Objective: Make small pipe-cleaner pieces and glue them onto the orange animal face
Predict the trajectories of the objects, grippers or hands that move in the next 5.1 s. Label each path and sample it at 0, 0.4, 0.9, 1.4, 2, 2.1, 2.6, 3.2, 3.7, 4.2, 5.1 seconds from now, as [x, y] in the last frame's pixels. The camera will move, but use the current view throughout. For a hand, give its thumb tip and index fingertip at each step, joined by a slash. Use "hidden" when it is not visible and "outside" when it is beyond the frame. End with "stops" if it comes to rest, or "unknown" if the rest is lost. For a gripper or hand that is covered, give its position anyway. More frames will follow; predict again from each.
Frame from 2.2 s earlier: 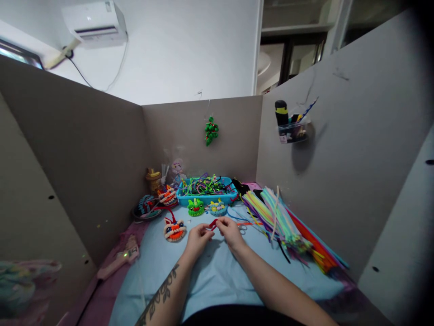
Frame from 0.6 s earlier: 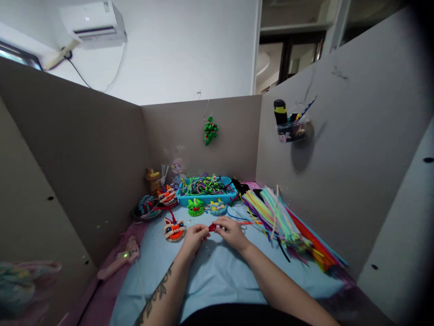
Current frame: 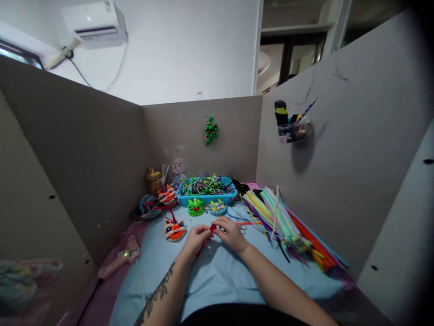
right hand: [215, 230]/[211, 225] [214, 230]/[210, 226] [215, 229]/[210, 229] [215, 230]/[213, 231] [218, 228]/[221, 230] [219, 227]/[221, 229] [219, 230]/[220, 231] [217, 228]/[219, 232] [213, 224]/[215, 222] [214, 220]/[215, 219] [216, 219]/[216, 221]

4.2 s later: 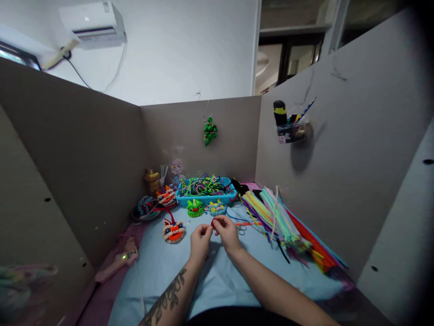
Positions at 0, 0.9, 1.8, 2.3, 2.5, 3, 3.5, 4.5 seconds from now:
left hand: [213, 227]/[213, 230] [215, 227]/[216, 231] [214, 227]/[215, 230] [213, 227]/[213, 230] [214, 229]/[214, 231] [210, 227]/[210, 230] [215, 228]/[214, 231] [209, 229]/[205, 226]
right hand: [214, 221]/[214, 220] [215, 220]/[216, 222] [215, 220]/[215, 221] [216, 218]/[216, 222] [217, 220]/[218, 225] [219, 219]/[218, 221] [213, 224]/[215, 229] [215, 230]/[215, 233]

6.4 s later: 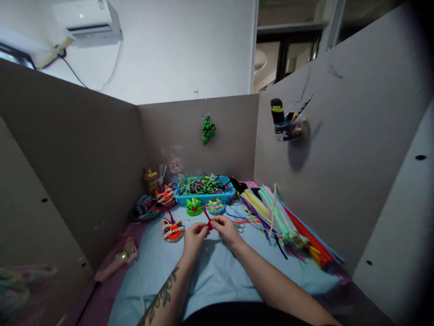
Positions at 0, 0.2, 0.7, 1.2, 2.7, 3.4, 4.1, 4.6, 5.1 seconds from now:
right hand: [211, 222]/[211, 222] [212, 221]/[214, 224] [217, 218]/[217, 214] [214, 223]/[212, 227] [214, 223]/[215, 228] [215, 222]/[215, 228] [212, 227]/[211, 232] [213, 226]/[212, 228] [208, 230]/[211, 232]

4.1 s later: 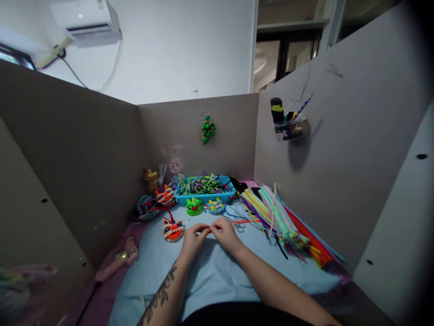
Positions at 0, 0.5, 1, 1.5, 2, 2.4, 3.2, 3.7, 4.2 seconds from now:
red pipe-cleaner piece: [210, 227] [209, 226] [208, 226] [210, 222] [210, 223] [209, 222] [207, 223] [208, 228] [204, 235]
left hand: [209, 229]/[210, 229] [205, 226]/[207, 230] [206, 225]/[207, 227] [212, 228]/[210, 221] [208, 227]/[209, 230] [206, 226]/[206, 228] [202, 223]/[203, 227] [204, 226]/[204, 232] [199, 229]/[201, 232]
right hand: [212, 227]/[211, 231] [212, 226]/[212, 227] [208, 229]/[210, 232] [211, 224]/[212, 226] [211, 225]/[213, 226] [210, 224]/[211, 226] [210, 225]/[211, 226] [211, 228]/[212, 232] [207, 237]/[205, 237]

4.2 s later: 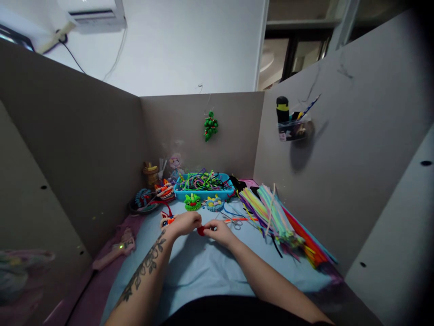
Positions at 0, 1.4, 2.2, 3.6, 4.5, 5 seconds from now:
red pipe-cleaner piece: [201, 230] [207, 218] [208, 219] [206, 230] [203, 226] [205, 222]
left hand: [197, 224]/[199, 227] [205, 219]/[204, 225] [205, 222]/[203, 220] [205, 223]/[206, 225] [203, 220]/[201, 223] [204, 222]/[204, 219]
right hand: [204, 232]/[202, 232] [208, 220]/[208, 217] [206, 222]/[207, 227] [207, 226]/[206, 230] [210, 225]/[203, 224] [206, 221]/[207, 225]

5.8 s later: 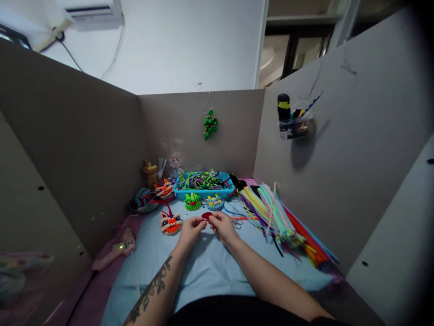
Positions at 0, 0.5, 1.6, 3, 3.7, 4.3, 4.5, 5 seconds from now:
red pipe-cleaner piece: [207, 216] [205, 217] [204, 219] [209, 218] [204, 226] [204, 230] [204, 232] [204, 237]
right hand: [209, 216]/[210, 220] [208, 218]/[209, 221] [208, 221]/[207, 218] [212, 215]/[213, 219] [208, 225]/[208, 226] [205, 227]/[207, 229] [206, 226]/[206, 224] [205, 230]/[201, 231]

